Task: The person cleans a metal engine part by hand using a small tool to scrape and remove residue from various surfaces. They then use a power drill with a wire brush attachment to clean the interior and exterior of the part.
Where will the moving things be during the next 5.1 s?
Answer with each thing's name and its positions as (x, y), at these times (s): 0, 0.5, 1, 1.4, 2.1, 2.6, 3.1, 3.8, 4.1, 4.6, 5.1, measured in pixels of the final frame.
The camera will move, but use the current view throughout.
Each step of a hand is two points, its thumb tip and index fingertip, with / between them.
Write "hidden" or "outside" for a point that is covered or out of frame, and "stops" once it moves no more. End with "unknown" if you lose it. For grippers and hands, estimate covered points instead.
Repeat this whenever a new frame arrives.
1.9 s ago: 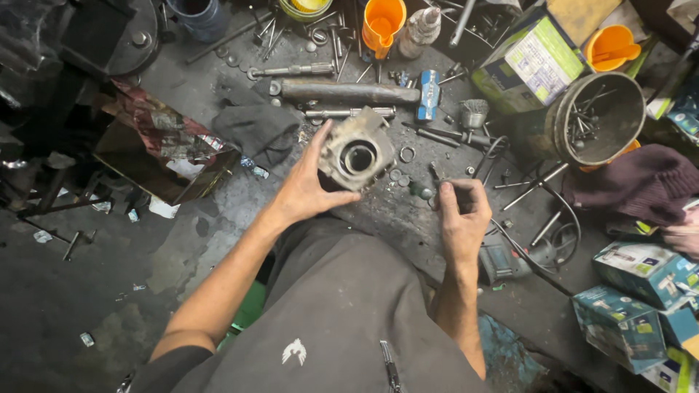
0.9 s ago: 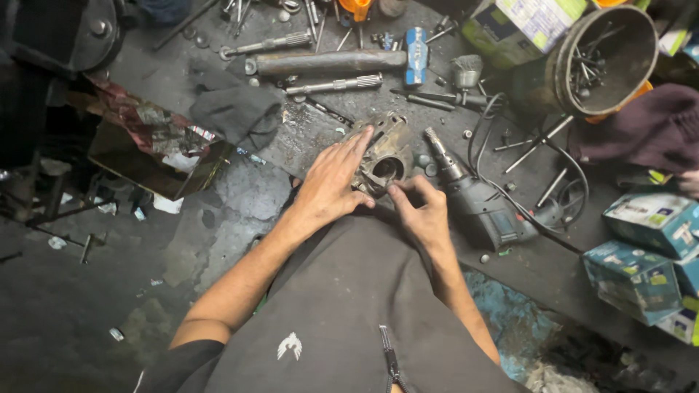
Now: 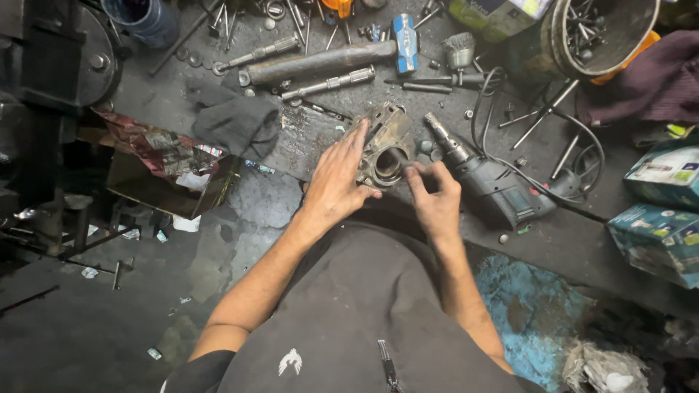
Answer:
small flat metal scraper: (405, 164) (395, 172) (403, 171) (407, 172) (426, 171) (417, 167) (410, 174) (417, 170) (415, 177) (449, 157) (468, 164)
left hand: (379, 198)/(361, 121) (386, 193)/(376, 121) (396, 167)/(376, 122) (399, 161)/(371, 133) (367, 170)/(335, 133) (346, 147)/(337, 135) (349, 146)/(337, 133) (350, 148)/(335, 133) (356, 153)/(334, 131) (350, 145)/(336, 129) (350, 151)/(333, 135)
right hand: (404, 174)/(410, 177) (401, 177)/(410, 181) (400, 177)/(411, 178) (400, 176)/(414, 178) (428, 174)/(433, 177) (422, 175)/(427, 178) (414, 181)/(420, 183) (417, 179)/(425, 183) (425, 176)/(432, 174) (445, 167)/(448, 169) (454, 161)/(462, 152)

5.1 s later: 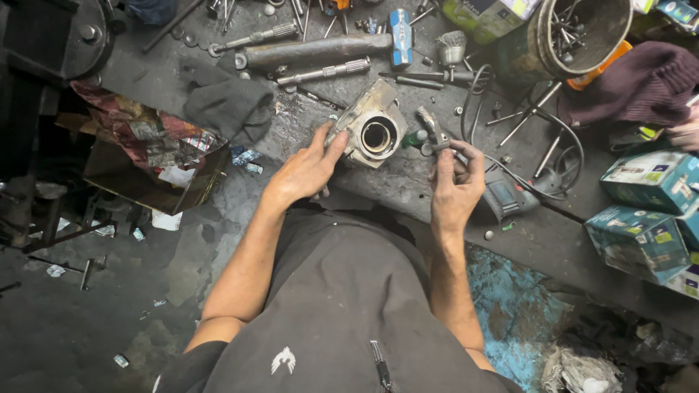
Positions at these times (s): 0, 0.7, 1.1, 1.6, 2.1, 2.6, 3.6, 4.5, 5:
metal engine cylinder head: (370, 127) (358, 151) (357, 150) (358, 151) (358, 151) (366, 147) stops
small flat metal scraper: (457, 156) (446, 156) (402, 166) (390, 159) (513, 137) hidden hidden hidden hidden
gray power drill with wire brush: (494, 188) (494, 188) (494, 188) (494, 188) (494, 188) (494, 188) (488, 182) (661, 138) (510, 225)
left hand: (342, 138)/(325, 125) (337, 199)/(312, 121) (350, 198)/(320, 122) (349, 197)/(316, 122) (338, 196)/(313, 121) (321, 172)/(331, 95) (321, 181)/(284, 155) (290, 133)/(277, 120) (458, 196)/(512, 158)
right hand: (443, 152)/(451, 144) (450, 157)/(452, 141) (392, 175)/(394, 157) (388, 158)/(390, 144) (506, 152)/(521, 131) (531, 164)/(537, 146) (487, 223)/(504, 160) (687, 192)/(643, 120) (484, 261)/(525, 179)

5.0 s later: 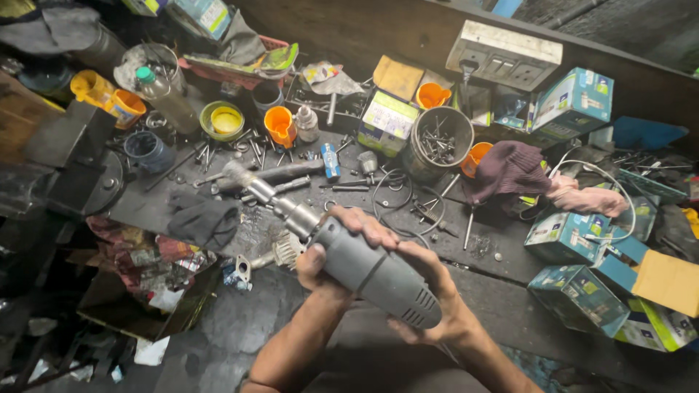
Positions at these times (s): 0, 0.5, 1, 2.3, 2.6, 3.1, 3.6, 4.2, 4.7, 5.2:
metal engine cylinder head: (295, 247) (295, 247) (295, 247) (312, 244) (316, 247) (311, 249) (306, 245) (310, 240) stops
gray power drill with wire brush: (371, 273) (397, 262) (426, 277) (374, 236) (347, 217) (240, 215) (334, 246) (419, 272) (356, 240) (342, 284)
left hand: (318, 252)/(357, 225) (350, 236)/(385, 218) (383, 257)/(413, 239) (232, 234)/(261, 230) (253, 225)/(266, 241) (231, 217)/(251, 233) (231, 209)/(249, 225) (220, 239)/(240, 245) (229, 239)/(247, 243) (243, 259)/(253, 275)
right hand: (394, 321)/(404, 245) (414, 304)/(426, 246) (432, 318)/(445, 255) (415, 263)/(380, 213) (391, 230)/(355, 195) (274, 200)/(274, 200) (371, 263)/(335, 218) (444, 307)/(432, 258) (382, 271)/(368, 221) (371, 320)/(354, 250)

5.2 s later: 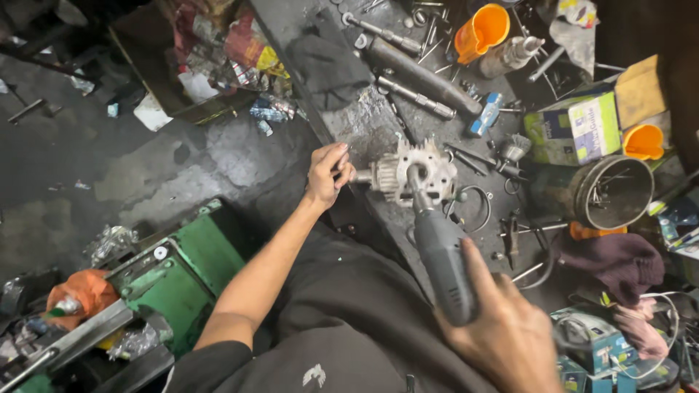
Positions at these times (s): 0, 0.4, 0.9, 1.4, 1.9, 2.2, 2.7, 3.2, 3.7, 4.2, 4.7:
metal engine cylinder head: (413, 175) (412, 171) (412, 181) (411, 179) (414, 185) (406, 173) (407, 177) (414, 176) (409, 179) (402, 129) (388, 120)
gray power drill with wire brush: (443, 262) (479, 254) (488, 274) (523, 208) (442, 138) (422, 224) (452, 253) (442, 265) (535, 324) (477, 286) (446, 225)
left hand: (343, 143)/(339, 164) (329, 140)/(331, 163) (332, 113)/(353, 115) (357, 120)/(356, 132) (356, 100)/(356, 116) (354, 100)/(360, 115) (360, 102)/(359, 114) (359, 123)/(358, 134) (372, 189)/(370, 156) (380, 174)/(383, 120) (371, 152)/(374, 103)
right hand: (436, 306)/(470, 238) (468, 292)/(496, 248) (482, 315)/(503, 266) (541, 242)/(527, 191) (470, 161)/(466, 123) (455, 263)/(445, 211) (441, 291)/(474, 227) (434, 305)/(469, 245) (541, 364)/(533, 330) (468, 320)/(493, 280) (441, 258)/(459, 213)

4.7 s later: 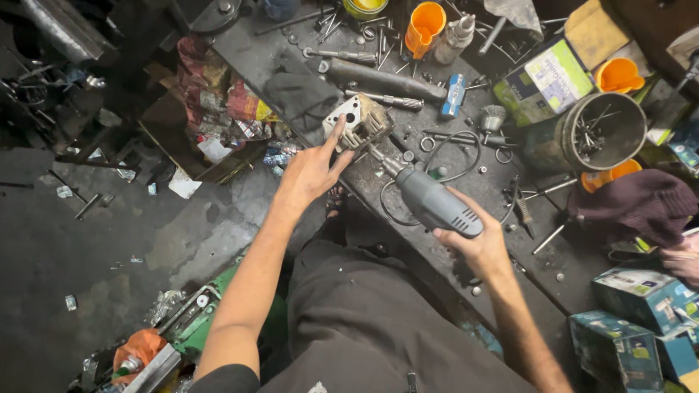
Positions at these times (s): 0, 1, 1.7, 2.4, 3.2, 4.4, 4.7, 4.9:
gray power drill with wire brush: (436, 203) (399, 213) (397, 220) (441, 180) (434, 203) (424, 224) (420, 213) (428, 216)
left hand: (351, 156)/(341, 112) (352, 161)/(344, 118) (355, 159)/(343, 117) (347, 159)/(340, 114) (334, 152)/(342, 112) (339, 147)/(350, 103) (335, 152)/(346, 108) (334, 153)/(345, 109)
right hand: (438, 235)/(446, 190) (395, 253)/(413, 184) (393, 262)/(414, 198) (443, 213)/(444, 157) (449, 217)/(435, 221) (428, 254)/(433, 214) (425, 247)/(430, 209) (431, 246)/(438, 206)

